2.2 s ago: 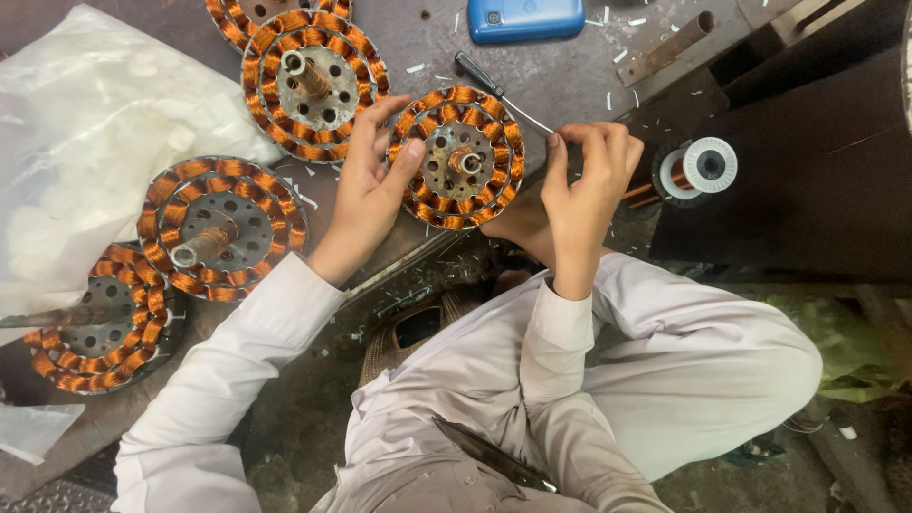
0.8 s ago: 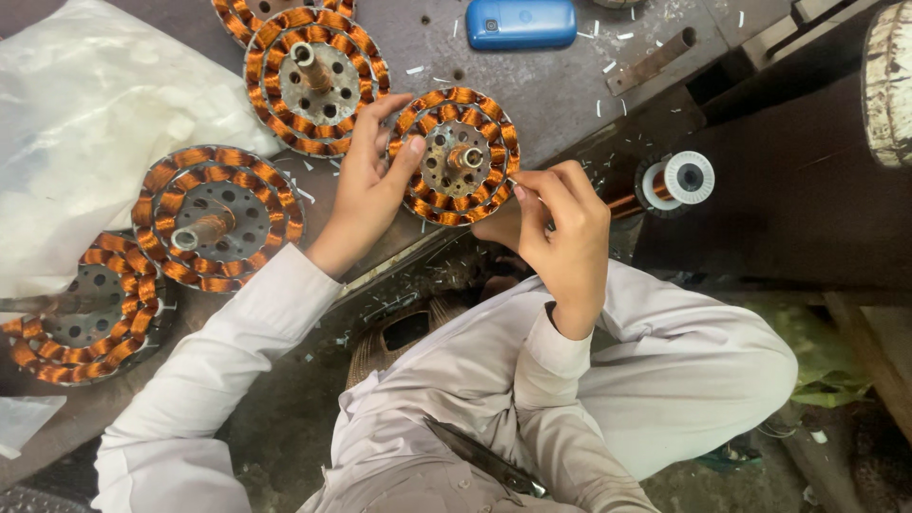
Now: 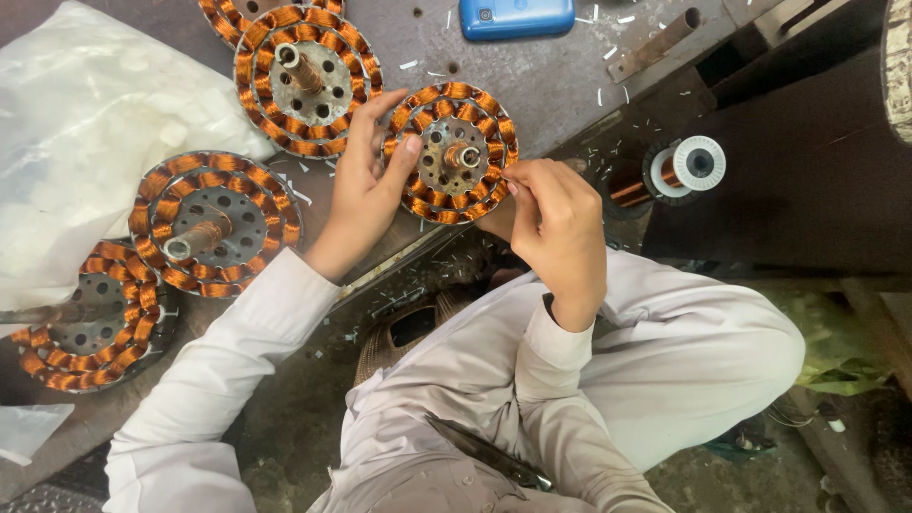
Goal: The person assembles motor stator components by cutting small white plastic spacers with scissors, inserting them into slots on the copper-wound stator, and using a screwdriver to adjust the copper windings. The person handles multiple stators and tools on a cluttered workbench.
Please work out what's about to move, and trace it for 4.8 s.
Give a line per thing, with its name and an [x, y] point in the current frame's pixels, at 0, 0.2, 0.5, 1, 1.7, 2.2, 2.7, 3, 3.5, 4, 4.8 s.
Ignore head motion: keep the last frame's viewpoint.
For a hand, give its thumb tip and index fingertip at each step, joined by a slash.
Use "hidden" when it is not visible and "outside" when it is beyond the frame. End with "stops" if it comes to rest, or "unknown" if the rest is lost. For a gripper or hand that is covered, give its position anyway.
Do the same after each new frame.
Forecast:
black-handled screwdriver: hidden hidden [569, 152] [597, 214] [522, 202] [563, 225] [607, 249] [616, 247] hidden hidden [657, 451]
left hand: [417, 142]/[403, 95] [416, 143]/[405, 93] [423, 146]/[407, 89] [424, 150]/[403, 90] [424, 141]/[410, 86] [426, 144]/[414, 91] [439, 153]/[423, 87] [430, 145]/[417, 86] [423, 145]/[409, 89] [422, 150]/[408, 92] [435, 143]/[420, 85]
right hand: [520, 183]/[514, 171] [519, 184]/[516, 177] [522, 186]/[508, 173] [512, 185]/[496, 167] [538, 210]/[540, 203] [527, 203]/[539, 194] [527, 219]/[519, 203] [532, 208]/[522, 196] [587, 195]/[572, 184] [538, 413]/[529, 382] outside

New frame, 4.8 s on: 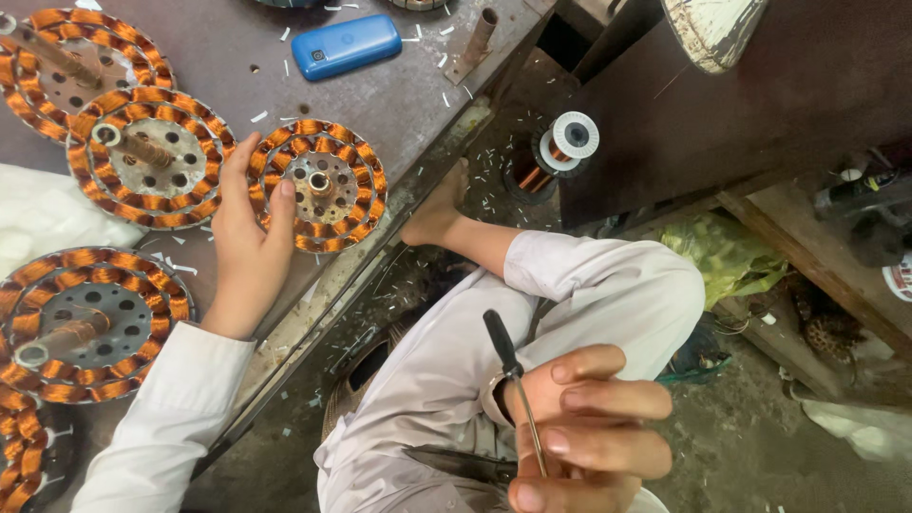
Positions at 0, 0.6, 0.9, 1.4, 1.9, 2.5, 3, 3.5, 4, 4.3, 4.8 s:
black-handled screwdriver: [517, 385] [456, 343] [384, 235] [356, 245] [328, 256] [338, 221] [346, 190] [332, 170] [307, 143] [278, 157] [299, 174]
copper-wound stator with shaft: [316, 187] [313, 184] [310, 188] [310, 183] [304, 185] [312, 185] [313, 183] [301, 185] [298, 176] [288, 197] [300, 206]
left hand: [286, 186]/[251, 139] [279, 186]/[243, 146] [279, 189]/[240, 143] [278, 187]/[241, 139] [275, 187]/[235, 140] [281, 186]/[244, 138] [282, 187]/[247, 138] [272, 186]/[232, 133] [276, 183]/[235, 133] [230, 167]/[233, 131] [245, 175]/[258, 139]
right hand: [525, 504]/[526, 490] [482, 381]/[519, 349] [387, 236]/[389, 224] [338, 249]/[340, 245] [360, 267]/[334, 247] [405, 215]/[365, 183] [382, 206]/[356, 184] [334, 157]/[332, 155] [297, 115]/[304, 121] [258, 106]/[263, 119] [292, 139]/[306, 143]

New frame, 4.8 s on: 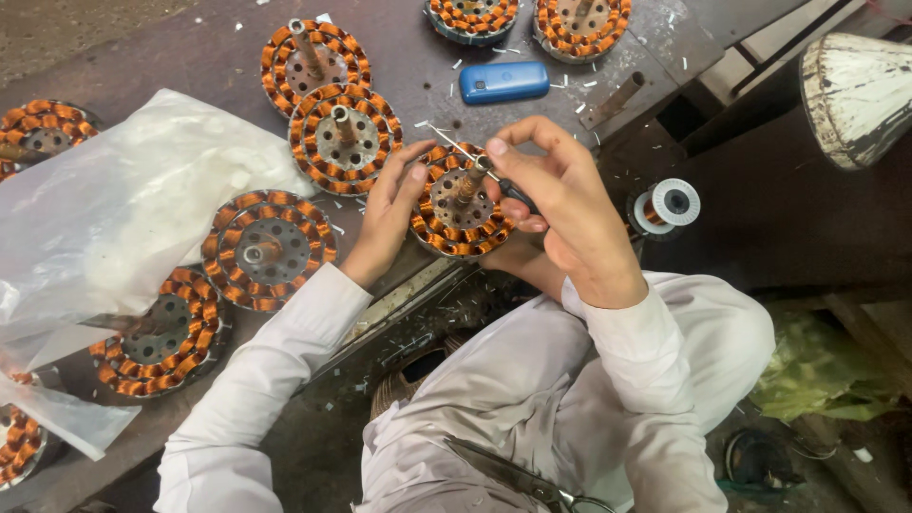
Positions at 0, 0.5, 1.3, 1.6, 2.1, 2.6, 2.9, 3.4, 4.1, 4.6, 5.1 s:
black-handled screwdriver: [487, 171] [482, 180] [516, 172] [537, 173] [554, 168] [538, 166] [517, 178] [523, 147] [545, 154] [537, 160] [541, 179]
copper-wound stator with shaft: [460, 201] [462, 208] [483, 204] [493, 191] [507, 186] [497, 197] [469, 213] [466, 200] [463, 186] [458, 190] [452, 186]
left hand: [420, 171]/[433, 148] [443, 190]/[442, 153] [435, 178]/[441, 152] [432, 176]/[437, 153] [441, 190]/[455, 183] [451, 224]/[459, 184] [454, 239]/[453, 203] [446, 228]/[448, 204] [443, 200]/[444, 209] [443, 197]/[436, 209] [437, 194]/[436, 201]
right hand: [496, 144]/[497, 151] [493, 170]/[486, 170] [527, 147]/[492, 145] [575, 132]/[514, 140] [574, 156]/[529, 136] [551, 180]/[517, 146] [526, 188]/[491, 164] [528, 150]/[505, 141] [551, 150]/[531, 149] [540, 157]/[527, 153] [541, 160]/[528, 156]

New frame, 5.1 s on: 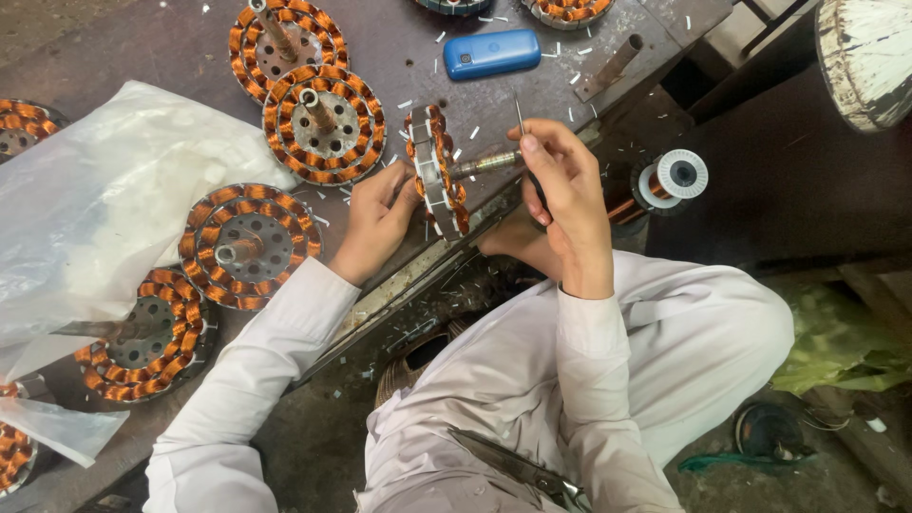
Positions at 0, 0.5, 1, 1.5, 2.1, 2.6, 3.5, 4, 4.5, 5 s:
black-handled screwdriver: [529, 160] [513, 195] [509, 181] [527, 178] [522, 176] [532, 195] [490, 139] outside outside outside
copper-wound stator with shaft: [436, 171] [428, 178] [425, 172] [435, 183] [439, 183] [438, 187] [455, 174] outside outside outside
left hand: [421, 181]/[422, 188] [405, 169]/[407, 204] [400, 162]/[409, 199] [411, 191]/[416, 193] [419, 189]/[422, 184] [414, 193]/[419, 189] [440, 212]/[443, 205] [455, 221]/[454, 205] stops
right hand: [528, 140]/[515, 136] [498, 175]/[497, 144] [495, 185]/[498, 129] [502, 192]/[516, 123] [501, 185]/[498, 145] [520, 177]/[521, 143] [502, 58]/[460, 74] outside outside outside

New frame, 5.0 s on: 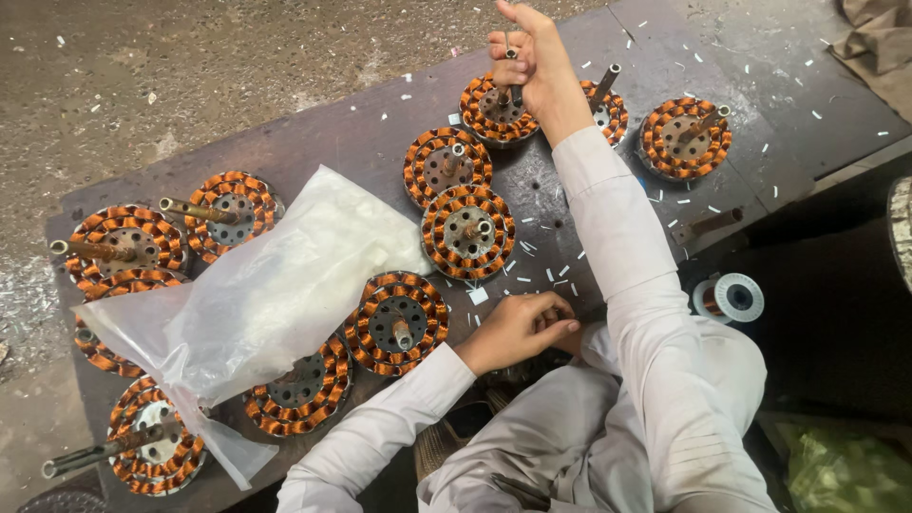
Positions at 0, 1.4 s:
black-handled screwdriver: [506, 74] [591, 221]
copper-wound stator with shaft: [500, 110] [503, 132]
right hand: [507, 6]/[500, 36] [603, 232]/[589, 194]

